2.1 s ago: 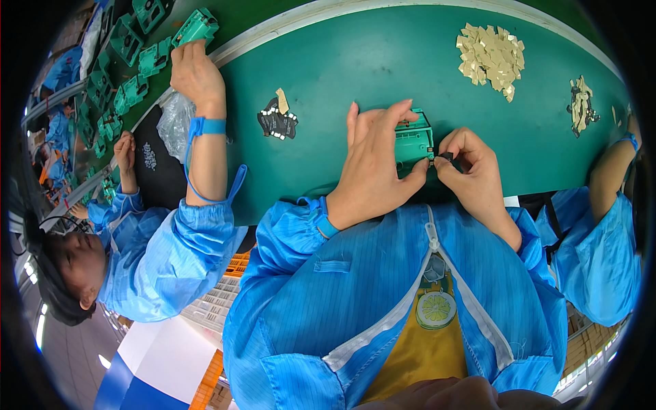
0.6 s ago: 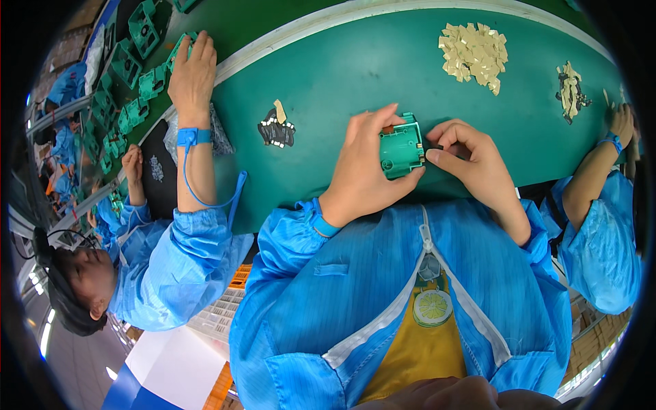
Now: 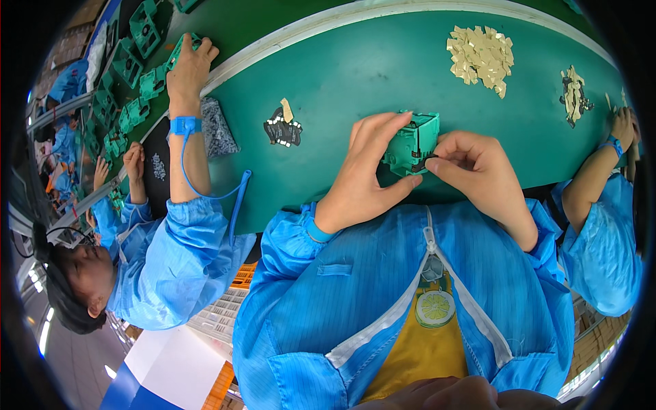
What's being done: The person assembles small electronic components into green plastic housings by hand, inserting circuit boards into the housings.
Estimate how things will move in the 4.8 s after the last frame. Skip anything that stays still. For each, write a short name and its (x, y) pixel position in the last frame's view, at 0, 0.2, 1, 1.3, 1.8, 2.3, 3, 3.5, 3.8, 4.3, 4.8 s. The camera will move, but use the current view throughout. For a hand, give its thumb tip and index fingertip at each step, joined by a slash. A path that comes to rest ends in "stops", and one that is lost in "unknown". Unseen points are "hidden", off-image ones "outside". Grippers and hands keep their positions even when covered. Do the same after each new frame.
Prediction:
green plastic housing: (413, 143) (412, 143) (407, 138) (407, 138) (408, 138) (408, 138) (407, 140) (424, 146) (439, 151) (462, 158) (458, 157)
small black adhesive piece: (427, 160) (425, 162) (420, 160) (421, 161) (420, 160) (422, 160) (418, 160) (424, 154) (434, 159) (446, 170) (449, 164)
left hand: (410, 180)/(410, 115) (404, 179)/(411, 122) (400, 171)/(402, 129) (400, 171)/(402, 129) (401, 170)/(404, 126) (402, 169)/(404, 127) (399, 171)/(401, 124) (415, 172)/(411, 116) (419, 174)/(416, 115) (426, 180)/(422, 129) (428, 175)/(424, 127)
right hand: (430, 165)/(435, 166) (429, 166)/(436, 167) (426, 167)/(433, 163) (426, 167)/(433, 163) (425, 167)/(432, 164) (425, 165)/(436, 162) (424, 150)/(441, 138) (428, 160)/(441, 136) (437, 167)/(447, 135) (446, 181)/(461, 145) (449, 174)/(457, 137)

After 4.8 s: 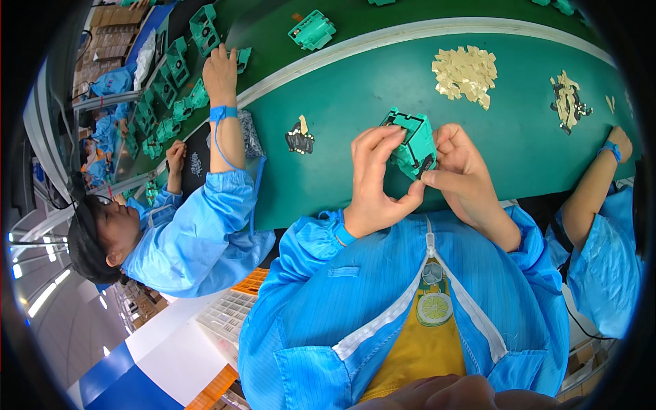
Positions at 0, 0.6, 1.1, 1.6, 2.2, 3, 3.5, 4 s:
green plastic housing: (412, 143) (375, 105) outside outside stops
beige-backed adhesive strip: (303, 124) (303, 124) (303, 124) (306, 126) (321, 123) (413, 75) (410, 73) (416, 76)
left hand: (415, 178)/(401, 132) (412, 150)/(383, 104) (406, 151)/(401, 131) (423, 177)/(421, 166) (418, 173)/(418, 163) (406, 79)/(401, 67) (398, 77)/(388, 65) (413, 86)/(411, 79)
right hand: (426, 173)/(433, 141) (425, 111)/(430, 81) outside (325, 121)/(315, 114) (333, 121)/(330, 113) (425, 80)/(425, 76) (422, 84)/(419, 84) (424, 85)/(422, 83)

